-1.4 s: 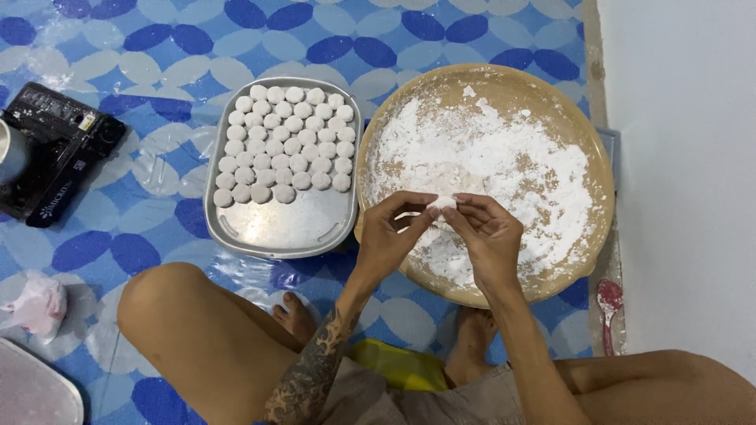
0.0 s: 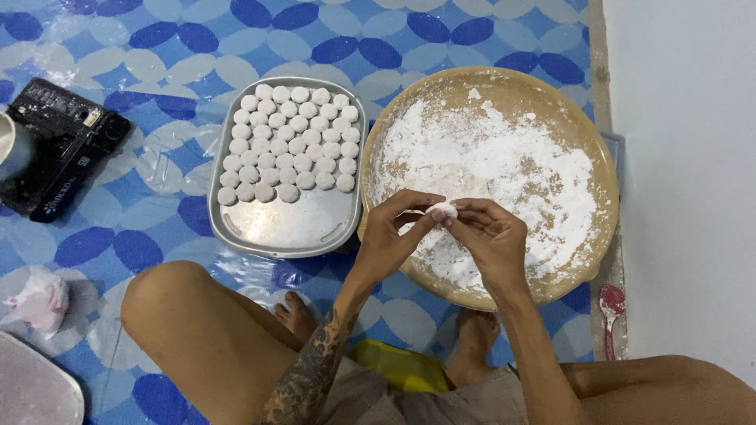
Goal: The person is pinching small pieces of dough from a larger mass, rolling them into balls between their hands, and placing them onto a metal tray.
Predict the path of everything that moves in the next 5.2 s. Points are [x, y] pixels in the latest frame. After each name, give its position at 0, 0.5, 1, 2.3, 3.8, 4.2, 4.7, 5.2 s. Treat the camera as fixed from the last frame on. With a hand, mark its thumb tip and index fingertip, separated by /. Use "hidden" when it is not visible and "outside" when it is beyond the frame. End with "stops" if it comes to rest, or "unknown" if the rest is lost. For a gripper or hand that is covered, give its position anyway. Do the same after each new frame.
small white dough ball: [443, 211] [439, 211] [435, 208] [404, 204] [312, 196] stops
left hand: [440, 214]/[441, 199] [436, 213]/[436, 194] [427, 211]/[427, 196] [396, 211]/[386, 190] [292, 200]/[286, 192] [299, 199]/[291, 185] [451, 236]/[458, 208] [463, 226]/[467, 197]
right hand: [442, 221]/[455, 204] [439, 225]/[457, 203] [433, 225]/[449, 196] [403, 211]/[415, 191] [308, 203]/[312, 194] [313, 202]/[311, 192] [493, 213]/[504, 200] [477, 232]/[477, 206]

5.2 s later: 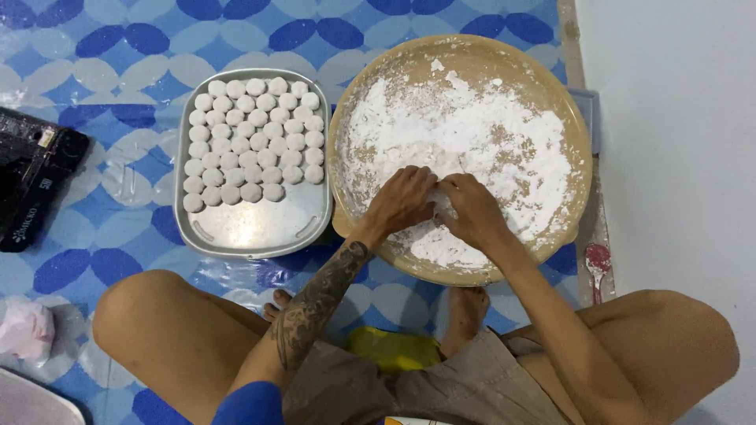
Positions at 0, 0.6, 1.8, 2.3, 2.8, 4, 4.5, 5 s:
small white dough piece: hidden hidden hidden hidden [461, 218] [465, 223] [473, 227] [520, 186]
left hand: [432, 208]/[432, 178] [417, 201]/[424, 181] [426, 200]/[430, 191] [430, 204]/[430, 191] [426, 203]/[426, 192] [427, 203]/[427, 193] [427, 203]/[427, 195] [428, 206]/[429, 187]
right hand: [443, 213]/[440, 186] [443, 202]/[440, 186] [437, 214]/[468, 196] [440, 207]/[451, 198] [457, 219]/[465, 211] [454, 224]/[465, 216] [465, 227]/[474, 217] [509, 196]/[519, 173]

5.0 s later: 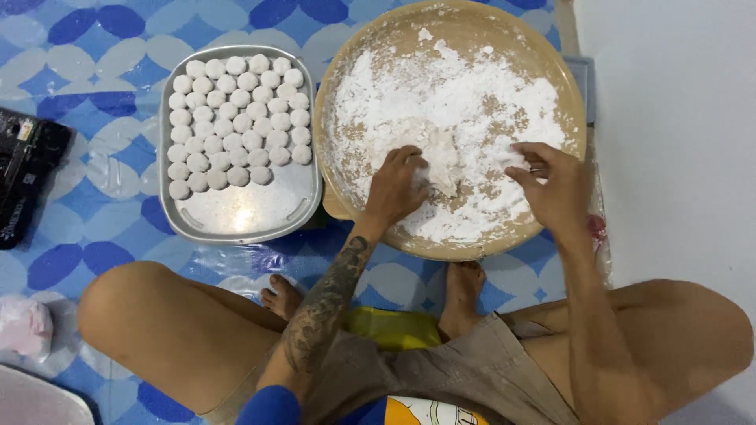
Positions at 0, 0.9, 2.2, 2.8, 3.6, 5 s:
small white dough piece: [517, 161] [499, 147] [494, 134] [485, 138] [485, 144] [485, 158]
left hand: [423, 186]/[423, 166] [397, 191]/[401, 166] [392, 188]/[395, 165] stops
right hand: [506, 172]/[516, 148] [491, 157]/[500, 145] [493, 140]/[492, 126] [479, 142]/[487, 137] [477, 150]/[482, 142] [480, 162]/[486, 155]

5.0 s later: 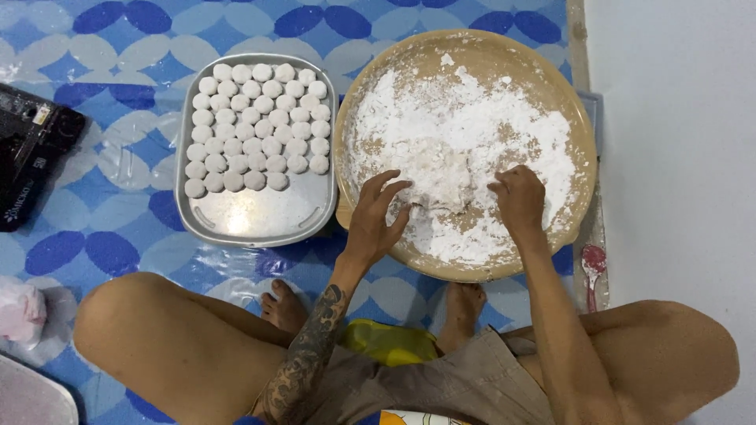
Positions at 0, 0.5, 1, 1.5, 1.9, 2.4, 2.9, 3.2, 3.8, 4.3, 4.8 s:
small white dough piece: [495, 182] [480, 172] [443, 194] [436, 195] [432, 189] [432, 194] [433, 196] [435, 191] [438, 189] [440, 193] [435, 188]
left hand: [404, 205]/[410, 184] [425, 210]/[432, 184] [440, 207]/[438, 190] [437, 205]/[430, 189] [428, 196]/[427, 184] [428, 201]/[425, 190] [427, 204]/[426, 185] [430, 199]/[424, 188] [429, 196]/[429, 189] [431, 200]/[429, 200] [430, 198]/[424, 189]
right hand: [490, 185]/[497, 179] [472, 172]/[483, 166] [441, 196]/[451, 189] [432, 203]/[442, 190] [429, 201]/[440, 187] [427, 204]/[437, 190] [437, 197]/[439, 191] [436, 198]/[442, 187] [440, 193]/[445, 180] [436, 198]/[440, 185] [432, 200]/[442, 182]

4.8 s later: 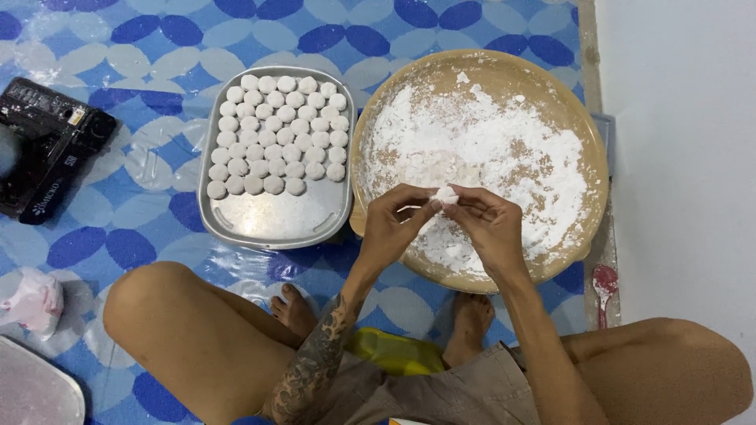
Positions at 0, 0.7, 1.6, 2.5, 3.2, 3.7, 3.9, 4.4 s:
left hand: [441, 205]/[435, 196] [441, 207]/[443, 195] [449, 216]/[445, 199] [444, 210]/[437, 201] [440, 204]/[436, 193] [442, 205]/[436, 181] [438, 203]/[439, 189] [445, 208]/[439, 193]
right hand: [442, 208]/[452, 191] [456, 200]/[461, 193] [453, 202]/[463, 193] [446, 202]/[452, 193] [452, 198]/[463, 188] [452, 198]/[456, 193] [446, 201]/[456, 190] [445, 202]/[454, 192]

